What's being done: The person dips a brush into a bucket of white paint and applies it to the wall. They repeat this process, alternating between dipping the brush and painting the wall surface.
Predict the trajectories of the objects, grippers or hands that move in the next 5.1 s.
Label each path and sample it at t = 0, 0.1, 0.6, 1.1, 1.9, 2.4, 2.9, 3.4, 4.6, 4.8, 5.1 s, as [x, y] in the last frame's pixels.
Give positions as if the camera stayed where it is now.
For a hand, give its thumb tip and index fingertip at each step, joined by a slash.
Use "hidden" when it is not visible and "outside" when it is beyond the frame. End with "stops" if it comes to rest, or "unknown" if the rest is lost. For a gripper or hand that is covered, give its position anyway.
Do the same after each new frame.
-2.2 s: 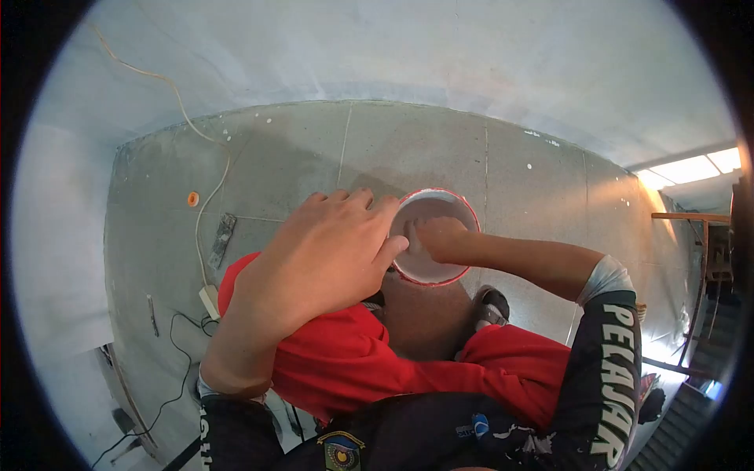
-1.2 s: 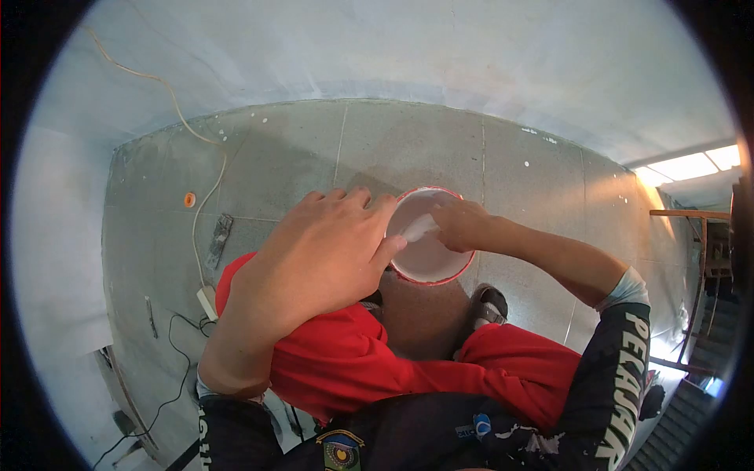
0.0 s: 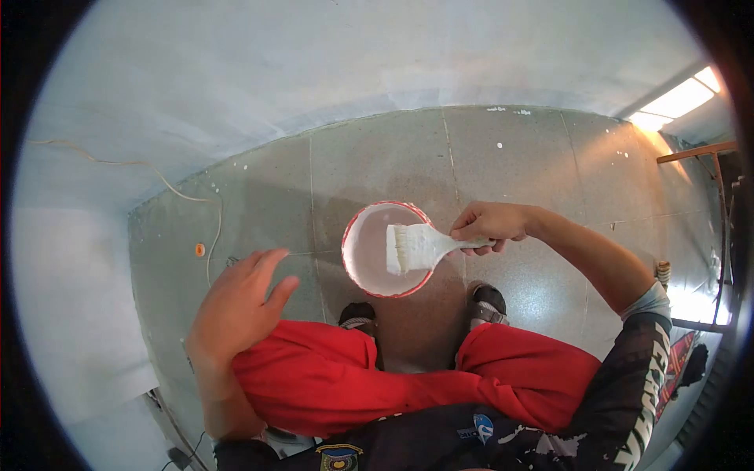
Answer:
white paintbrush: [430, 246] [426, 238] [418, 211] [513, 117] [545, 50] [530, 87] [521, 82] [557, 19] [533, 79] outside hidden
left hand: [291, 280]/[281, 250] [273, 297]/[261, 268] [275, 359]/[262, 343] [287, 322]/[275, 306] [291, 319]/[282, 304] [284, 318]/[272, 302] [278, 329]/[267, 315] [281, 320]/[270, 302] [280, 350]/[265, 327] [303, 341]/[287, 311] [336, 285]/[325, 250]
right hand: [454, 236]/[461, 252] [453, 231]/[456, 246] [444, 201]/[451, 217] [517, 127]/[515, 140] [550, 60]/[549, 79] [535, 100]/[534, 115] [524, 89]/[521, 104] [560, 36]/[555, 49] [536, 88]/[536, 104] [569, 10]/[570, 26] outside

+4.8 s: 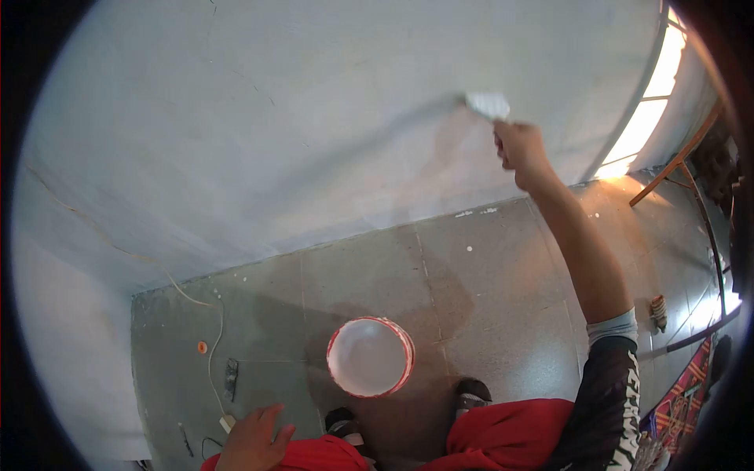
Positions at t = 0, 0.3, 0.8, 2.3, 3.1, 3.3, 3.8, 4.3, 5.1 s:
white paintbrush: [492, 108] [500, 51] [461, 197] [430, 111] [406, 74] [397, 37] [408, 168] [386, 185] [320, 133]
left hand: [291, 428]/[279, 406] [315, 389]/[307, 363] [311, 387]/[305, 361] [317, 379]/[312, 355] [313, 389]/[308, 362] [310, 386]/[306, 360] [302, 396]/[299, 368] [288, 386]/[284, 361] [302, 279]/[300, 281]
right hand: [496, 120]/[498, 137] [510, 71]/[510, 95] [463, 206]/[464, 217] [439, 133]/[436, 143] [416, 92]/[414, 99] [404, 63]/[400, 80] [416, 184]/[416, 189] [387, 197]/[387, 210] [334, 149]/[340, 167]

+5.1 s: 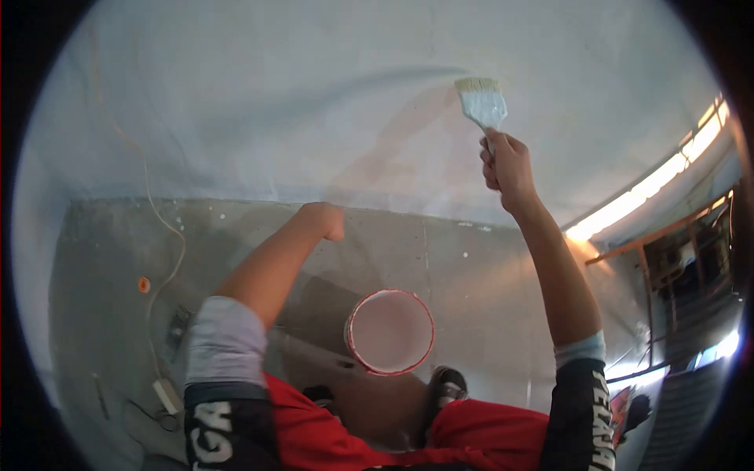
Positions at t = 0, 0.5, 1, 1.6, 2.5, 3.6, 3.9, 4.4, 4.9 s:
white paintbrush: [484, 111] [415, 313] [402, 313] [389, 312] [416, 324] stops
left hand: [335, 232]/[326, 234] [322, 245]/[321, 241] [328, 244]/[328, 241] [316, 249]/[317, 244] [298, 255]/[298, 257] [272, 256]/[270, 258] stops
right hand: [490, 129]/[485, 145] [441, 318]/[447, 302] [338, 220]/[341, 221] [410, 320]/[421, 310] [433, 316]/[456, 332] [431, 318]/[455, 333] [430, 320]/[449, 334] stops

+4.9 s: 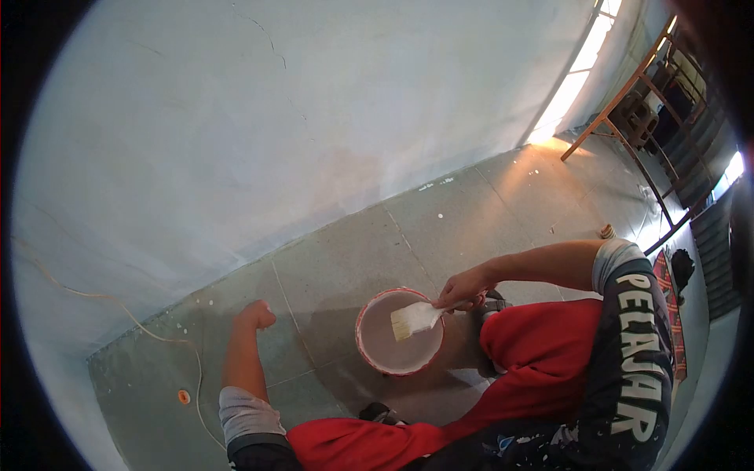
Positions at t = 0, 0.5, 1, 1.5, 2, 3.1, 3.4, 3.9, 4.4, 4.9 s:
white paintbrush: [422, 316] [421, 316] [421, 317] [422, 316] [421, 316] [422, 315] [427, 314] [489, 240] [474, 255] [457, 268]
white paint bucket with red rim: [399, 331] [399, 331] [399, 331] [399, 331] [399, 331] [399, 331] [400, 329] [453, 283] [463, 267] [468, 265]
left hand: [266, 316]/[266, 320] [266, 315]/[264, 318] [263, 316]/[261, 317] [263, 314]/[262, 315] [262, 315]/[261, 316] [356, 333]/[365, 356] [360, 321]/[374, 337] [419, 293]/[432, 301] [427, 282]/[437, 291] [419, 332]/[427, 341]
right hand: [433, 303]/[457, 308] [433, 303]/[456, 310] [433, 303]/[453, 312] [432, 302]/[453, 311] [433, 302]/[452, 312] [433, 303]/[458, 312] [439, 301]/[466, 305] [505, 236]/[520, 236] [488, 251]/[483, 250] [472, 263]/[471, 266]

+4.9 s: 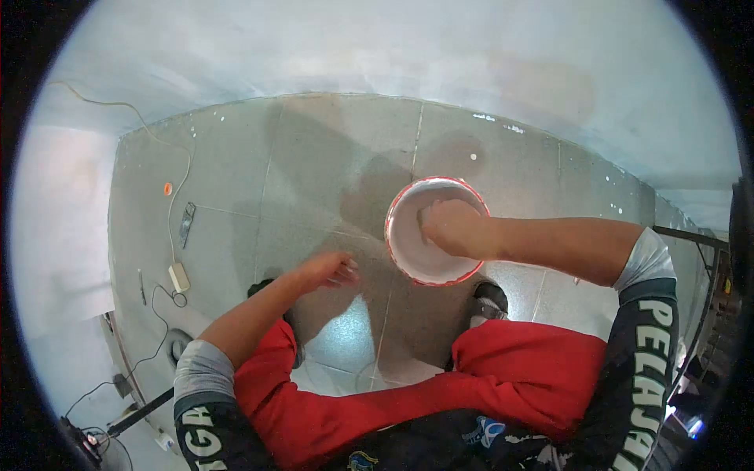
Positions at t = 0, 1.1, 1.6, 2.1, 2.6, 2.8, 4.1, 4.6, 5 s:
white paintbrush: [424, 224] [471, 225] [488, 224] [485, 229] [486, 234] [484, 233] [542, 179] [595, 166] [611, 152]
left hand: [348, 251]/[355, 266] [371, 226]/[376, 236] [383, 221]/[385, 232] [378, 224]/[378, 233] [383, 217]/[384, 225] [384, 218]/[385, 228] [377, 198]/[376, 207] [320, 184]/[311, 186] [441, 223]/[433, 191]
right hand: [444, 233]/[441, 235] [513, 222]/[515, 226] [524, 222]/[527, 237] [523, 227]/[523, 239] [523, 234]/[526, 244] [522, 235]/[527, 242] [556, 214]/[560, 203] [595, 180]/[590, 184] [610, 170]/[604, 173]

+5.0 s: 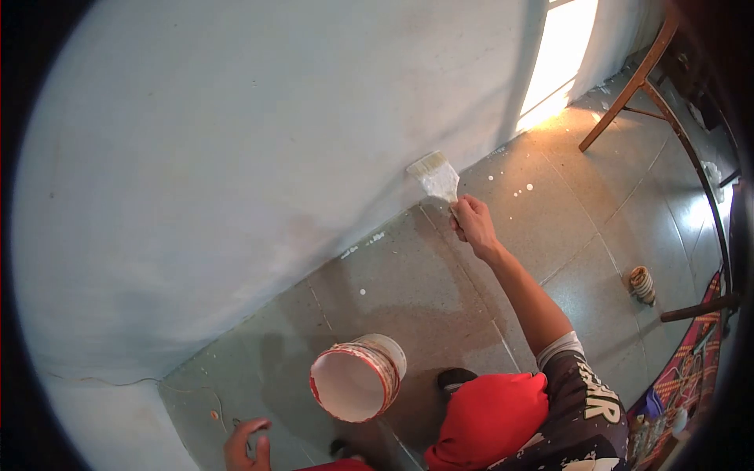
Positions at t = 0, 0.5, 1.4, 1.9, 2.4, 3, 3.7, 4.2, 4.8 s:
white paintbrush: [442, 184] [442, 174] [452, 164] [448, 176] [445, 202] [421, 185] [403, 190] [389, 158] [386, 185]
left hand: [260, 434]/[253, 420] [264, 417]/[264, 410] [265, 405]/[265, 399] stops
right hand: [455, 201]/[453, 210] [454, 190]/[450, 204] [467, 187]/[463, 198] [461, 194]/[459, 204] [457, 213]/[456, 223] [434, 205]/[432, 218] [413, 207]/[413, 219] [401, 188]/[401, 207] [396, 198]/[397, 216]

